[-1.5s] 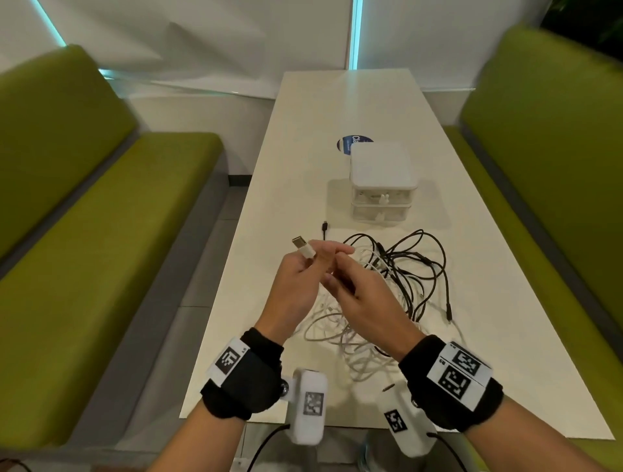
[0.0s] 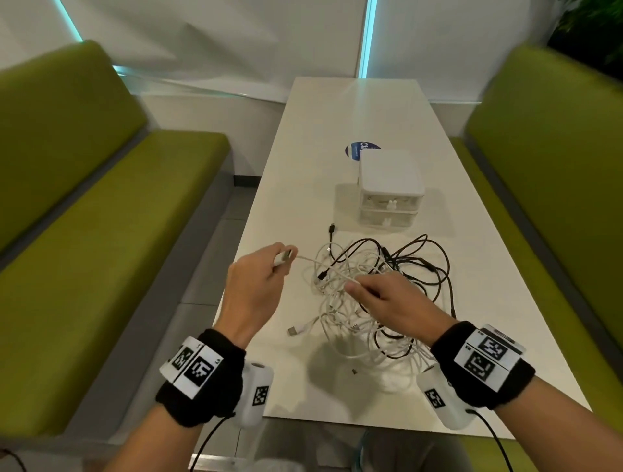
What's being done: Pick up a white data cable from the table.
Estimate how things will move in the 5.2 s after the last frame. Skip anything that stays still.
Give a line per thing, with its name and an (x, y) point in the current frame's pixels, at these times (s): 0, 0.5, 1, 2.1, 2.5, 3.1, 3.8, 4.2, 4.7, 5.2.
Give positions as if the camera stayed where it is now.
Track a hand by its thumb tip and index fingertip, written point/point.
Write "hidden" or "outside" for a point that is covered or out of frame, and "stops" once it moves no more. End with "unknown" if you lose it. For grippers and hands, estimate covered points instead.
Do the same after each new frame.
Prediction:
white USB data cable: (304, 259) (337, 295) (300, 263) (291, 268) (338, 294) (285, 256) (343, 278) (294, 239) (350, 280) (310, 260)
left hand: (286, 250)/(281, 274) (329, 293)/(334, 299) (271, 255)/(286, 256) (269, 263)/(290, 266) (326, 291)/(329, 306) (267, 252)/(280, 268) (336, 275)/(342, 288) (281, 236)/(291, 254) (336, 276)/(343, 283) (296, 256)/(312, 272)
right hand: (344, 284)/(375, 304) (337, 300)/(353, 309) (346, 285)/(378, 307) (345, 288)/(365, 306) (345, 294)/(356, 306) (350, 283)/(371, 301) (349, 283)/(354, 295) (352, 265)/(373, 283) (347, 285)/(359, 296) (350, 275)/(373, 288)

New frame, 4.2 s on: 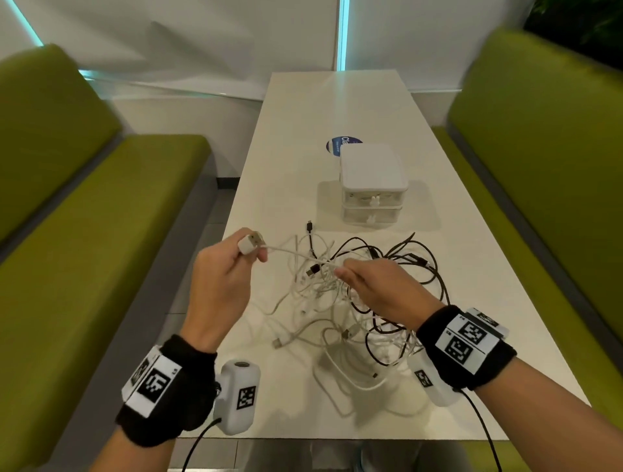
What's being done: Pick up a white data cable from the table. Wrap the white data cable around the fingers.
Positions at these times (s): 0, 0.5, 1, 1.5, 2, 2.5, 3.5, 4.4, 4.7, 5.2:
white USB data cable: (268, 247) (333, 286) (288, 269) (302, 275) (298, 262) (325, 287) (211, 253) (163, 258) (132, 276) (188, 266)
left hand: (252, 245)/(264, 265) (318, 283)/(326, 289) (273, 264)/(289, 282) (295, 270)/(318, 252) (285, 263)/(298, 279) (309, 280)/(317, 289) (188, 245)/(195, 252) (135, 249)/(148, 253) (102, 261)/(111, 268) (180, 272)/(191, 276)
right hand: (333, 270)/(357, 288) (330, 291)/(344, 302) (332, 280)/(358, 294) (328, 288)/(351, 301) (334, 285)/(356, 299) (334, 297)/(340, 301) (298, 291)/(313, 285) (236, 286)/(248, 291) (261, 277)/(264, 279) (261, 335)/(247, 310)

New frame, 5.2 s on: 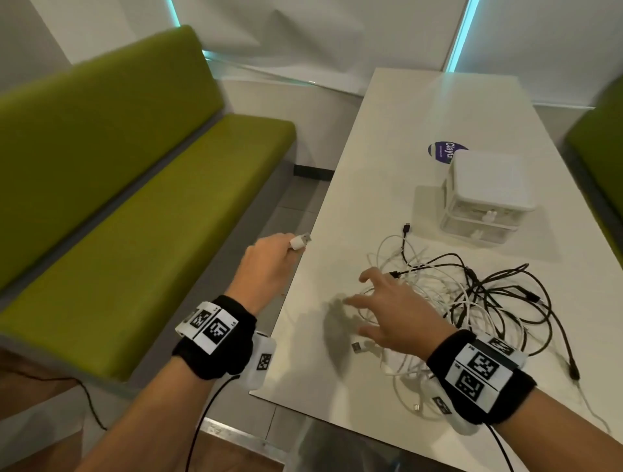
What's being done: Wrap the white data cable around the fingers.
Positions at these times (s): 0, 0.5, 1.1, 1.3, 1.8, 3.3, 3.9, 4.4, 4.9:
white USB data cable: (298, 242) (348, 263) (410, 265) (413, 271) (387, 251) (374, 260) (362, 261) (389, 294) (384, 312)
white USB data cable: (368, 346) (364, 310) (416, 263) (415, 264) (385, 238) (377, 256) (360, 255) (398, 293) (396, 307)
left hand: (291, 246)/(297, 253) (358, 254)/(369, 281) (442, 246)/(438, 284) (431, 256)/(443, 285) (407, 234)/(413, 272) (400, 237)/(441, 274) (382, 236)/(412, 290) (398, 287)/(413, 301) (385, 299)/(395, 307)
right hand: (353, 326)/(340, 297) (366, 312)/(366, 312) (432, 255)/(418, 255) (432, 268)/(414, 256) (391, 292)/(389, 293) (388, 291)/(378, 292) (376, 301)/(383, 313) (406, 310)/(407, 318) (410, 303)/(413, 316)

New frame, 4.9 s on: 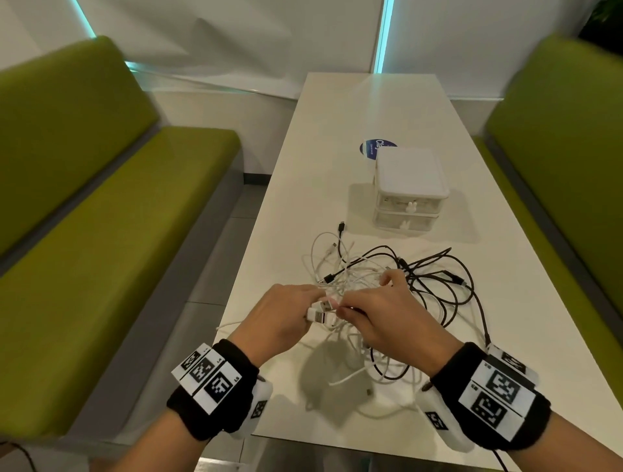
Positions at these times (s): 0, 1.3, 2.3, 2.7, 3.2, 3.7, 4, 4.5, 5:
white USB data cable: (315, 315) (310, 300) (321, 303) (244, 249) (340, 305) (305, 260) (291, 253) (329, 309) (270, 272)
white USB data cable: (329, 308) (328, 295) (336, 296) (292, 257) (352, 297) (331, 264) (316, 238) (338, 299) (296, 270)
left hand: (315, 302)/(325, 308) (303, 292)/(324, 295) (315, 294)/(331, 297) (240, 248)/(260, 254) (333, 297)/(361, 277) (288, 256)/(310, 259) (278, 251)/(302, 230) (315, 299)/(344, 290) (249, 270)/(269, 265)
right hand: (334, 303)/(341, 315) (336, 298)/(356, 321) (343, 299)/(357, 319) (354, 291)/(367, 318) (353, 288)/(364, 311) (362, 283)/(372, 310) (357, 285)/(367, 311) (341, 287)/(355, 310) (327, 287)/(334, 302)

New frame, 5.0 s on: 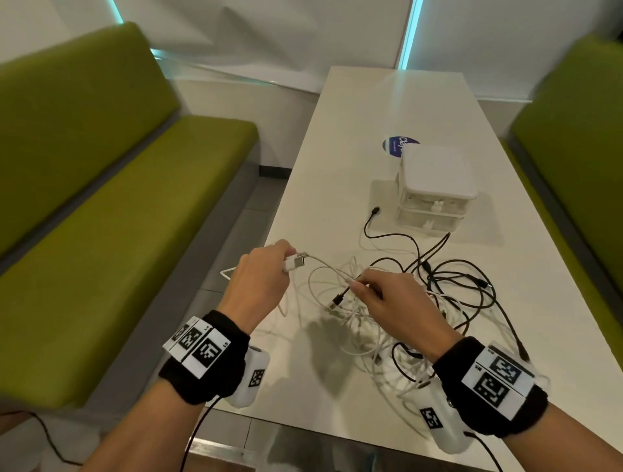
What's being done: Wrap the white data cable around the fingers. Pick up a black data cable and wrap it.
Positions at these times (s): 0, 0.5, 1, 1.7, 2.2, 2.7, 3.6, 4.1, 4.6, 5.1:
white USB data cable: (292, 263) (198, 237) (221, 254) (304, 266) (339, 279) (335, 275) (253, 255) (319, 263) (329, 247) (283, 235)
white USB data cable: (319, 262) (212, 249) (225, 248) (309, 259) (342, 275) (345, 281) (269, 257) (313, 258) (324, 241) (280, 231)
black data cable: (387, 259) (387, 259) (331, 296) (344, 257) (353, 277) (356, 273) (327, 270) (356, 247) (359, 230) (341, 240)
left hand: (273, 259)/(292, 256) (186, 237)/(190, 231) (205, 258)/(221, 253) (329, 248)/(327, 283) (352, 282)/(345, 288) (362, 269)/(357, 282) (289, 214)/(287, 268) (329, 232)/(347, 224) (320, 237)/(336, 235) (278, 228)/(295, 212)
right hand: (350, 281)/(356, 296) (311, 295)/(313, 305) (345, 298)/(331, 291) (336, 259)/(337, 259) (351, 275)/(341, 276) (369, 259)/(357, 285) (341, 272)/(358, 282) (365, 234)/(400, 248) (377, 236)/(383, 259) (391, 252)/(399, 269)

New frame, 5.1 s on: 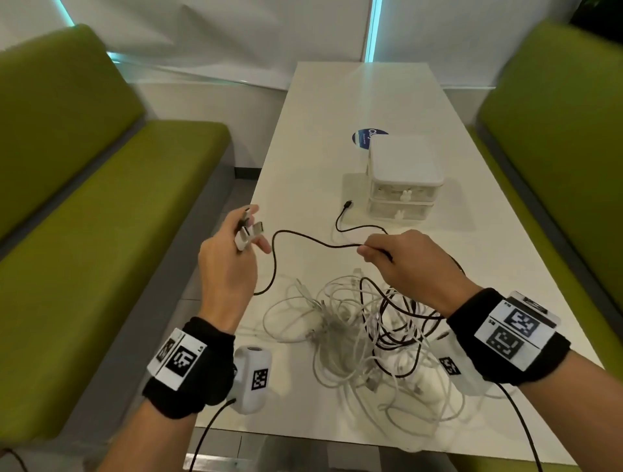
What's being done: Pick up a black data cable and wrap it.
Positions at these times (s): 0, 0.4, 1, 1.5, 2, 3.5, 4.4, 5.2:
white USB data cable: (247, 236) (333, 278) (257, 238) (227, 217) (310, 245) (306, 259) (203, 227) (234, 268)
white USB data cable: (244, 233) (338, 276) (261, 235) (232, 212) (314, 243) (310, 256) (205, 223) (238, 264)
black data cable: (307, 237) (342, 261) (305, 238) (293, 201) (331, 232) (377, 252) (232, 268) (232, 254)
left hand: (242, 230)/(258, 211) (327, 273)/(356, 255) (246, 222)/(266, 223) (214, 216)/(235, 203) (310, 228)/(315, 233) (301, 263)/(324, 227) (188, 236)/(205, 229) (225, 271)/(249, 265)
right hand: (360, 245)/(371, 262) (342, 274)/(332, 275) (342, 249)/(343, 261) (349, 186)/(357, 202) (337, 237)/(350, 259) (334, 202)/(324, 207) (311, 294)/(309, 287) (299, 310)/(294, 305)

